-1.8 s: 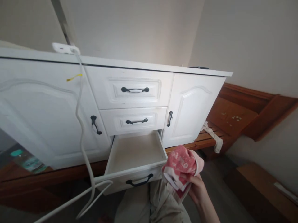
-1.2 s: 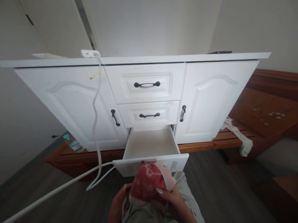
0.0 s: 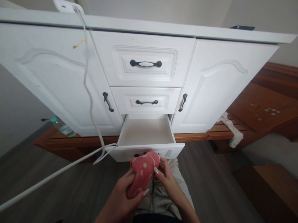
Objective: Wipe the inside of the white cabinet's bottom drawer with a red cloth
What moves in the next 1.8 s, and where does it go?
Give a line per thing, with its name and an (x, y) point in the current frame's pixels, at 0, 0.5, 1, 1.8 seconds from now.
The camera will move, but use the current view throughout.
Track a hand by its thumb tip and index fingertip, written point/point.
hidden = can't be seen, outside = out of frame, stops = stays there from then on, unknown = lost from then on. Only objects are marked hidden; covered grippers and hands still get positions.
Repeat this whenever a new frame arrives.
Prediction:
red and white patterned cloth: (143, 171) (149, 173) (158, 176) (152, 173)
left hand: (145, 190)/(144, 181) (143, 171)/(139, 173) (145, 174)/(139, 155) (136, 151)/(140, 156)
right hand: (157, 169)/(156, 157) (160, 168)/(160, 154) (167, 172)/(164, 160) (173, 148)/(157, 150)

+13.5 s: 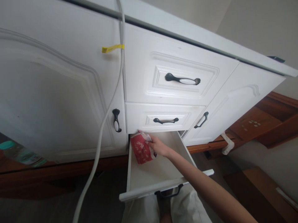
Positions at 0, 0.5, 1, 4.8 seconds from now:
red and white patterned cloth: (142, 147) (142, 148) (139, 143) (142, 167)
right hand: (145, 142)/(143, 142) (146, 142)/(144, 144) (146, 148)/(142, 145) (145, 165)/(144, 165)

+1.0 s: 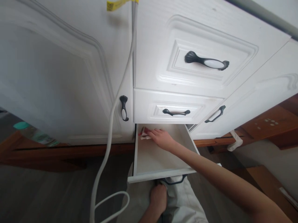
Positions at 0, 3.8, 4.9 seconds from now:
red and white patterned cloth: (145, 133) (149, 156) (147, 129)
left hand: (165, 191)/(166, 193) (147, 184)/(148, 182) (147, 184)/(149, 182)
right hand: (152, 138)/(148, 136) (152, 155)/(150, 155) (145, 135)/(144, 134)

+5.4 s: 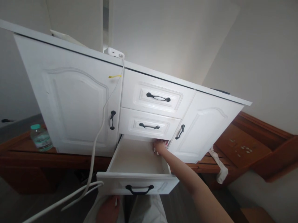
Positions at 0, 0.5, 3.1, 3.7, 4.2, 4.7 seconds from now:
red and white patterned cloth: (159, 146) (160, 170) (107, 183) (100, 188) (98, 190) (105, 183)
small white tissue: hidden hidden hidden hidden (148, 222) (152, 212)
left hand: (117, 198)/(120, 199) (115, 198)/(120, 196) (102, 200)/(98, 188) (94, 200)/(91, 193) (94, 199)/(91, 193) (100, 191)/(98, 182)
right hand: (156, 148)/(157, 145) (163, 169)/(164, 171) unknown

